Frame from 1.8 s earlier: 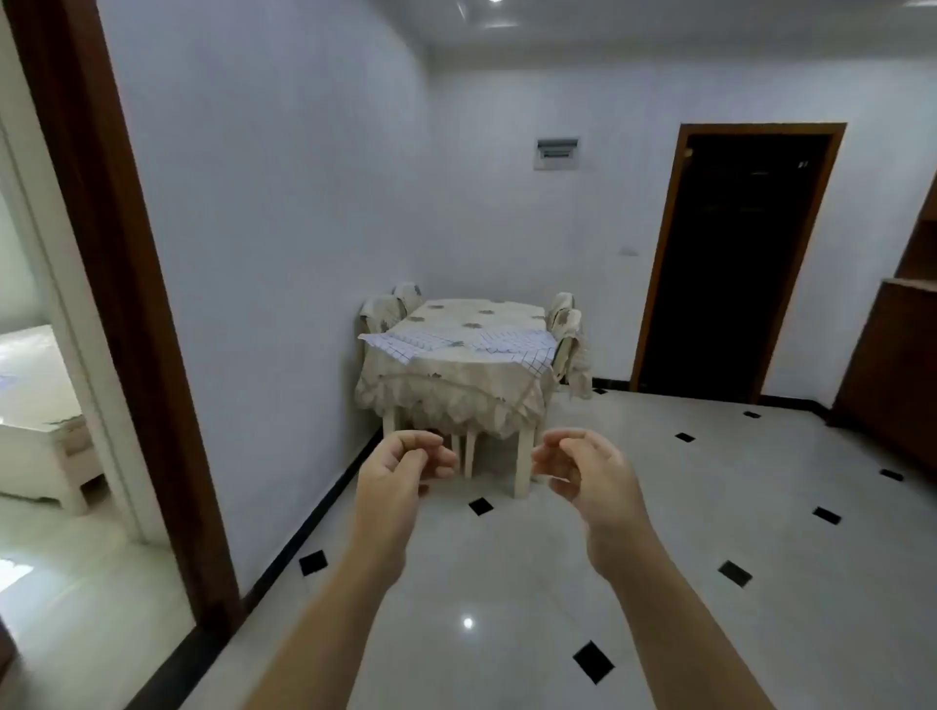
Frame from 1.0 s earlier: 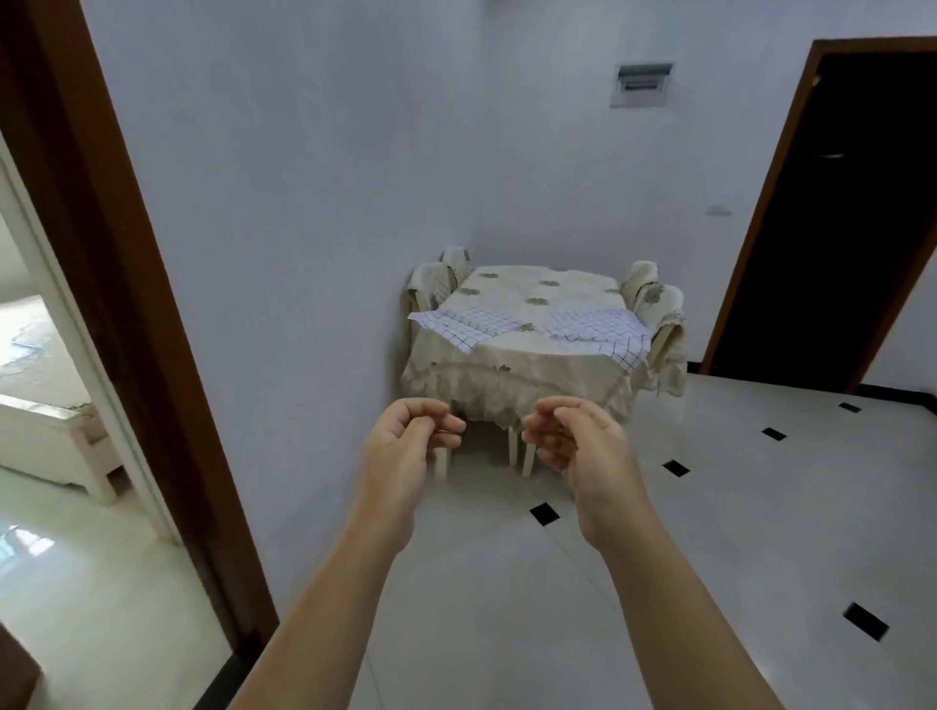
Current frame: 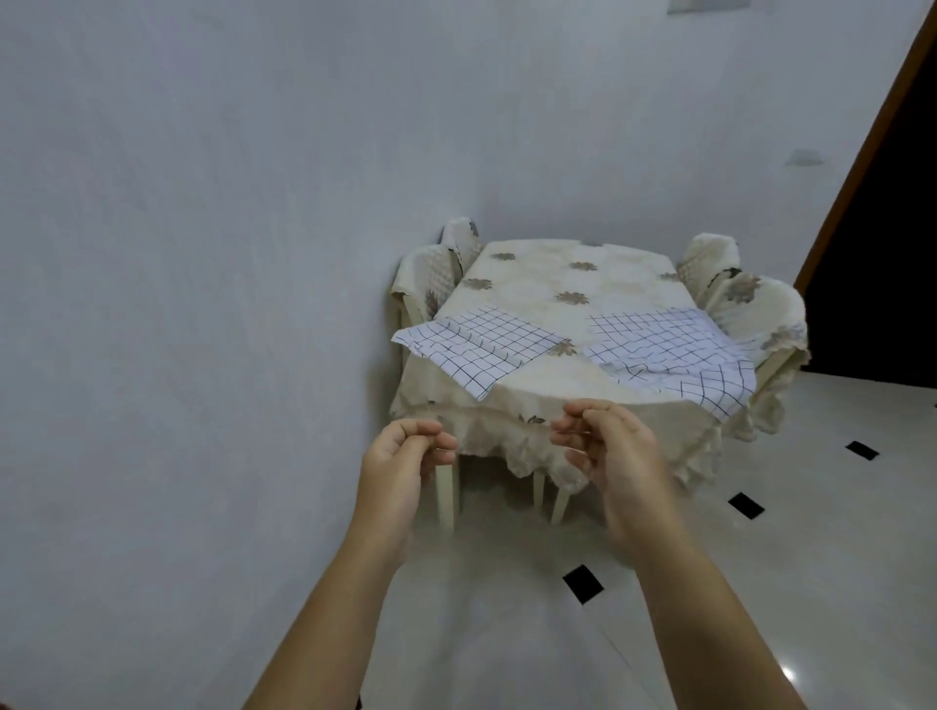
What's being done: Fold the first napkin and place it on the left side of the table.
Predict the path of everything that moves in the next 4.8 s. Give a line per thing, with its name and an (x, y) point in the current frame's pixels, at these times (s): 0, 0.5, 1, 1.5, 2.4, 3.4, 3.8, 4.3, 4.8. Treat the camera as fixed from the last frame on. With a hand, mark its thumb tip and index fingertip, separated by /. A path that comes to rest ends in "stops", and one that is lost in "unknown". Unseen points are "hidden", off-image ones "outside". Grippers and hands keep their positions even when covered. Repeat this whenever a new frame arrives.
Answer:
white black-grid napkin: (479, 347) (479, 347) (479, 347) (479, 347) (477, 344) (477, 345) (478, 334) (485, 291) (498, 233)
left hand: (423, 439)/(443, 428) (395, 326)/(406, 317) (439, 297)/(447, 290) (448, 297)/(456, 291) (441, 315)/(445, 316) (436, 315)/(444, 318) (438, 304)/(445, 308) (451, 254)/(454, 257) (452, 217)/(453, 216)
right hand: (581, 416)/(562, 408) (486, 315)/(472, 306) (511, 296)/(503, 289) (519, 304)/(514, 299) (520, 350)/(534, 358) (513, 363)/(527, 362) (525, 342)/(531, 340) (550, 277)/(549, 277) (560, 226)/(560, 226)

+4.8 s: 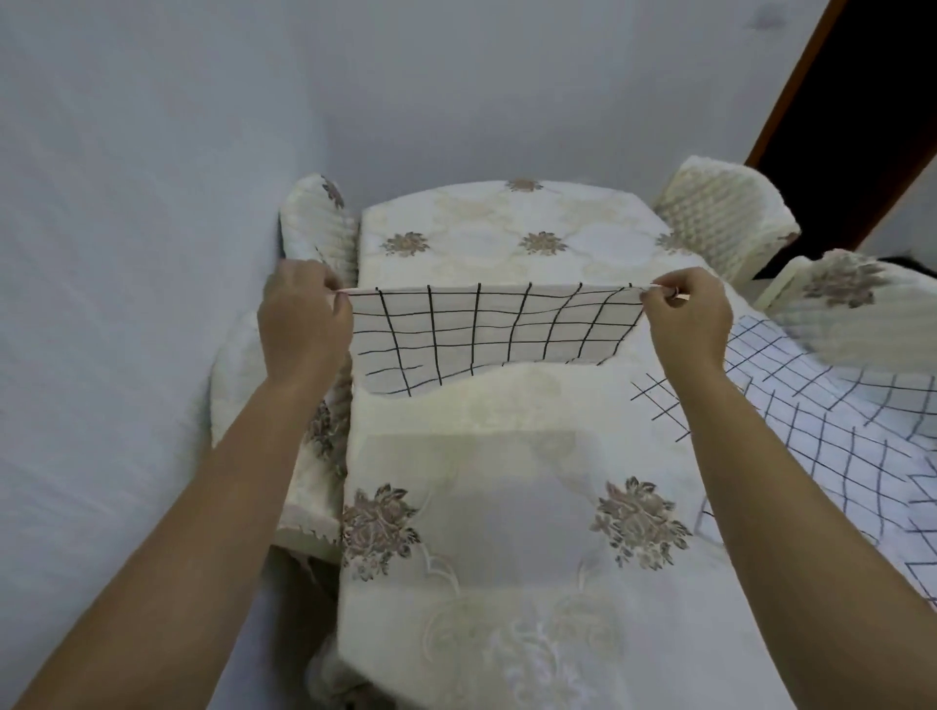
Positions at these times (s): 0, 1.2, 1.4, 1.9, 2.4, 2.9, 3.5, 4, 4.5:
white black-grid napkin: (490, 329) (505, 481) (511, 477) (507, 510) (512, 508) (507, 513) stops
left hand: (332, 294)/(332, 287) (398, 604)/(412, 586) (422, 615)/(427, 588) (444, 562)/(439, 564) (522, 543)/(498, 480) (529, 516)/(489, 453) stops
right hand: (658, 288)/(652, 284) (615, 602)/(596, 545) (589, 612)/(567, 556) (551, 555)/(550, 562) (565, 458)/(561, 442) (551, 437)/(557, 421) (522, 443)/(523, 426) (514, 427)/(519, 431) (511, 425)/(517, 428)

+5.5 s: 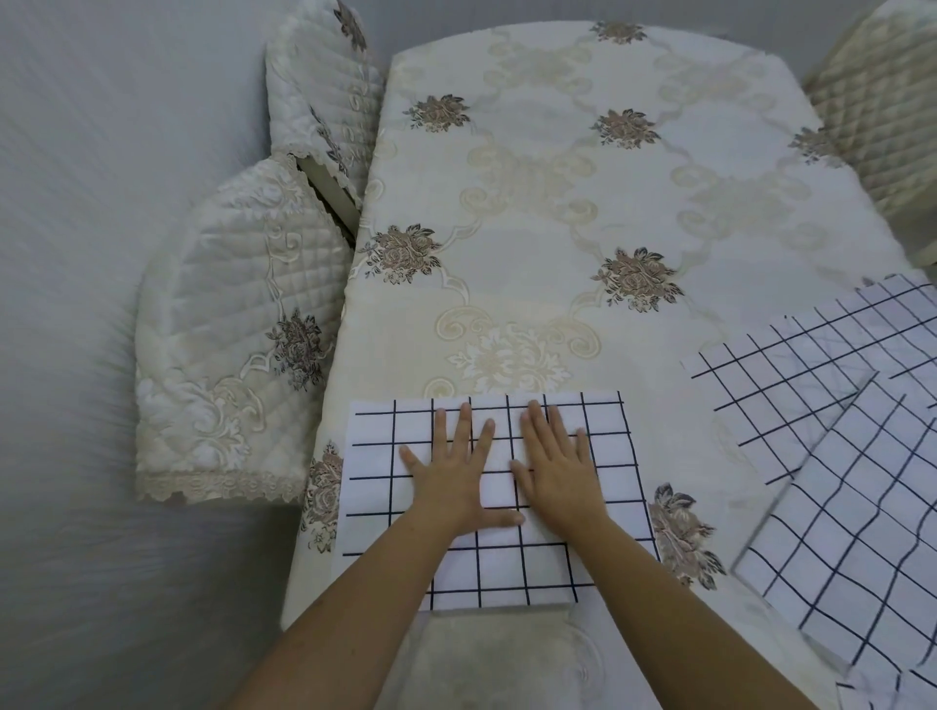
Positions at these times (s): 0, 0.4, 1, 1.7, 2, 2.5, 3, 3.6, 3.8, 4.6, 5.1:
left hand: (524, 516)/(489, 417) (525, 515)/(488, 416) (505, 559)/(484, 491) (477, 543)/(474, 500) (448, 568)/(428, 509) (413, 548)/(398, 525) (474, 540)/(464, 493) (402, 567)/(376, 507) (392, 558)/(369, 508) (399, 561)/(389, 509) (473, 603)/(469, 558)
right hand: (518, 445)/(534, 421) (561, 469)/(580, 445) (513, 481)/(525, 455) (505, 531)/(515, 480) (559, 534)/(574, 482) (595, 526)/(613, 489) (489, 542)/(490, 492) (592, 540)/(596, 488) (600, 526)/(609, 488) (579, 537)/(584, 489) (532, 584)/(532, 523)

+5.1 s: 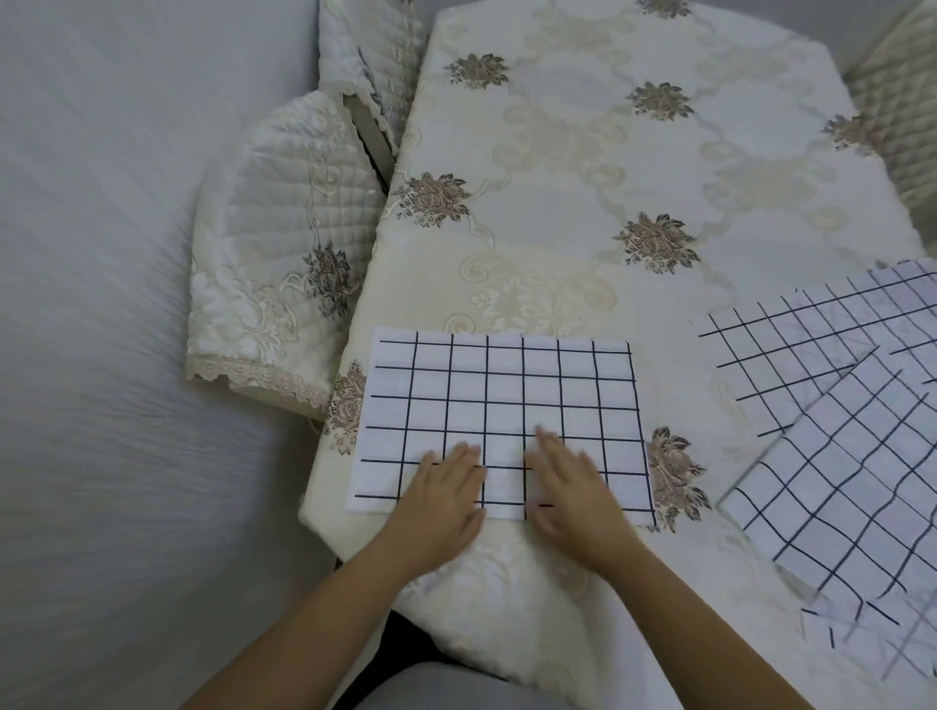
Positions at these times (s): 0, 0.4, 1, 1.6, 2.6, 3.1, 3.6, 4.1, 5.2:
white black-grid napkin: (504, 423) (504, 423) (502, 393) (453, 279) (460, 391) (459, 390) (458, 386) (470, 357) (474, 347)
left hand: (477, 507)/(476, 473) (486, 530)/(483, 492) (438, 445)/(445, 419) (423, 335)/(417, 270) (454, 462)/(450, 449) (463, 453)/(455, 435) (497, 519)/(463, 443) (495, 480)/(468, 417) (500, 467)/(474, 402)
right hand: (531, 500)/(536, 448) (505, 504)/(491, 475) (509, 466)/(507, 455) (525, 261)/(520, 268) (545, 390)/(563, 385) (553, 384)/(555, 395) (538, 415)/(544, 411) (552, 384)/(563, 386) (567, 401)/(574, 410)

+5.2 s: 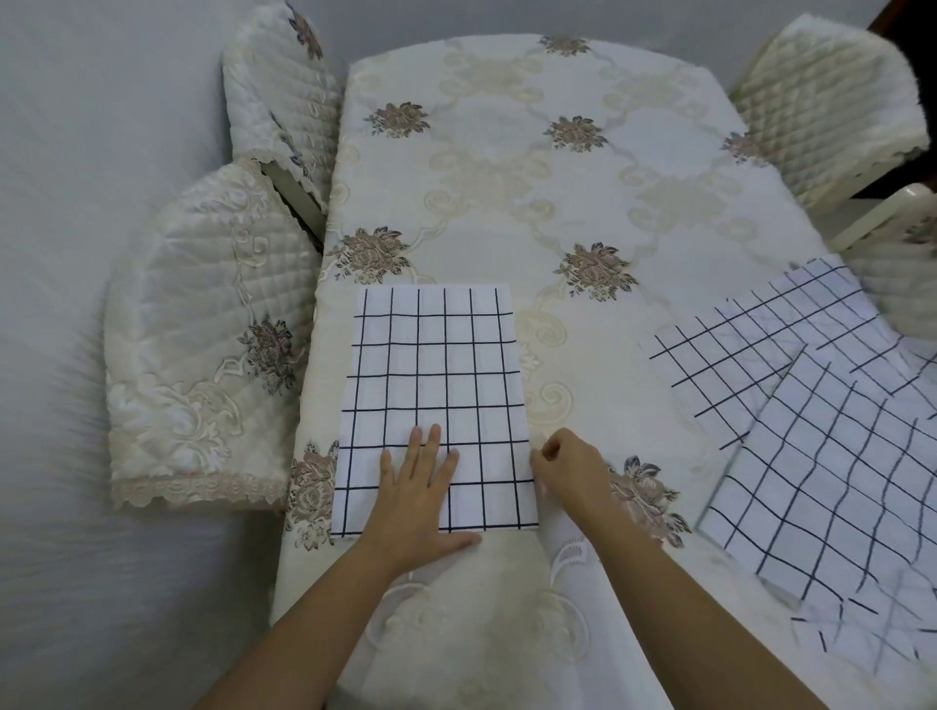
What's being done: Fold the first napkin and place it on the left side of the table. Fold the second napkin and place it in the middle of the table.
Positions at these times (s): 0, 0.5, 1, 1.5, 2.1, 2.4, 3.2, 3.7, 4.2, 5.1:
white black-grid napkin: (823, 483) (823, 483) outside (929, 506) (706, 509) (681, 519) (680, 519) (676, 520) (673, 517) (717, 529)
left hand: (480, 532)/(443, 462) (537, 513)/(532, 474) (698, 526)/(687, 500) (733, 503)/(712, 505) (559, 533)/(559, 538) (555, 566)/(562, 574) (543, 569)/(559, 587) (539, 570)/(554, 590) (547, 565)/(557, 584) (608, 527)/(621, 524)
right hand: (536, 448)/(545, 455) (568, 473)/(565, 480) (755, 503)/(749, 507) (825, 525)/(805, 513) (742, 510)/(739, 498) (719, 500)/(714, 500) (730, 546)/(775, 572) (733, 546)/(777, 575) (734, 541)/(774, 572) (698, 490)/(665, 429)

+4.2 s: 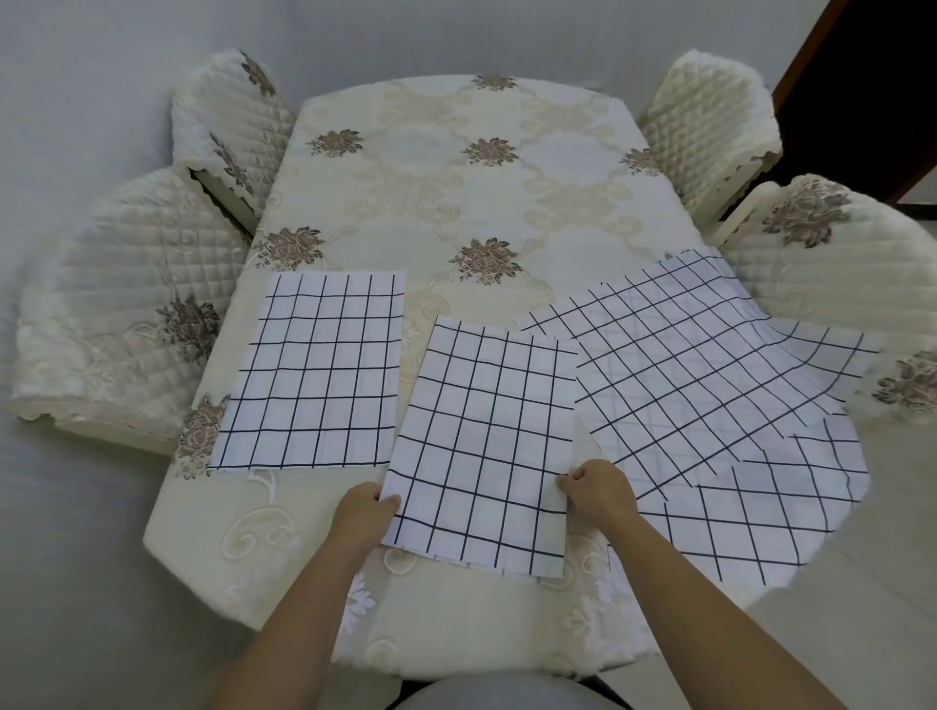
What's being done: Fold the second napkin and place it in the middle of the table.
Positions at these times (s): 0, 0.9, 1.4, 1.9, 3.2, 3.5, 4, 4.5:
white black-grid napkin: (486, 442) (496, 438) (445, 440) (490, 295) (485, 463) (482, 466) (478, 467) (474, 465)
left hand: (393, 495)/(395, 509) (413, 441)/(429, 441) (353, 364)/(369, 363) (449, 334)/(433, 335) (397, 440)/(380, 411) (388, 465)/(385, 443) (390, 467)/(380, 442) (414, 474)/(401, 443)
right hand: (565, 479)/(583, 496) (506, 418)/(479, 366) (483, 359)/(488, 357) (581, 243)/(567, 216) (575, 461)/(580, 469) (559, 474)/(572, 488) (559, 464)/(568, 469) (441, 496)/(442, 459)

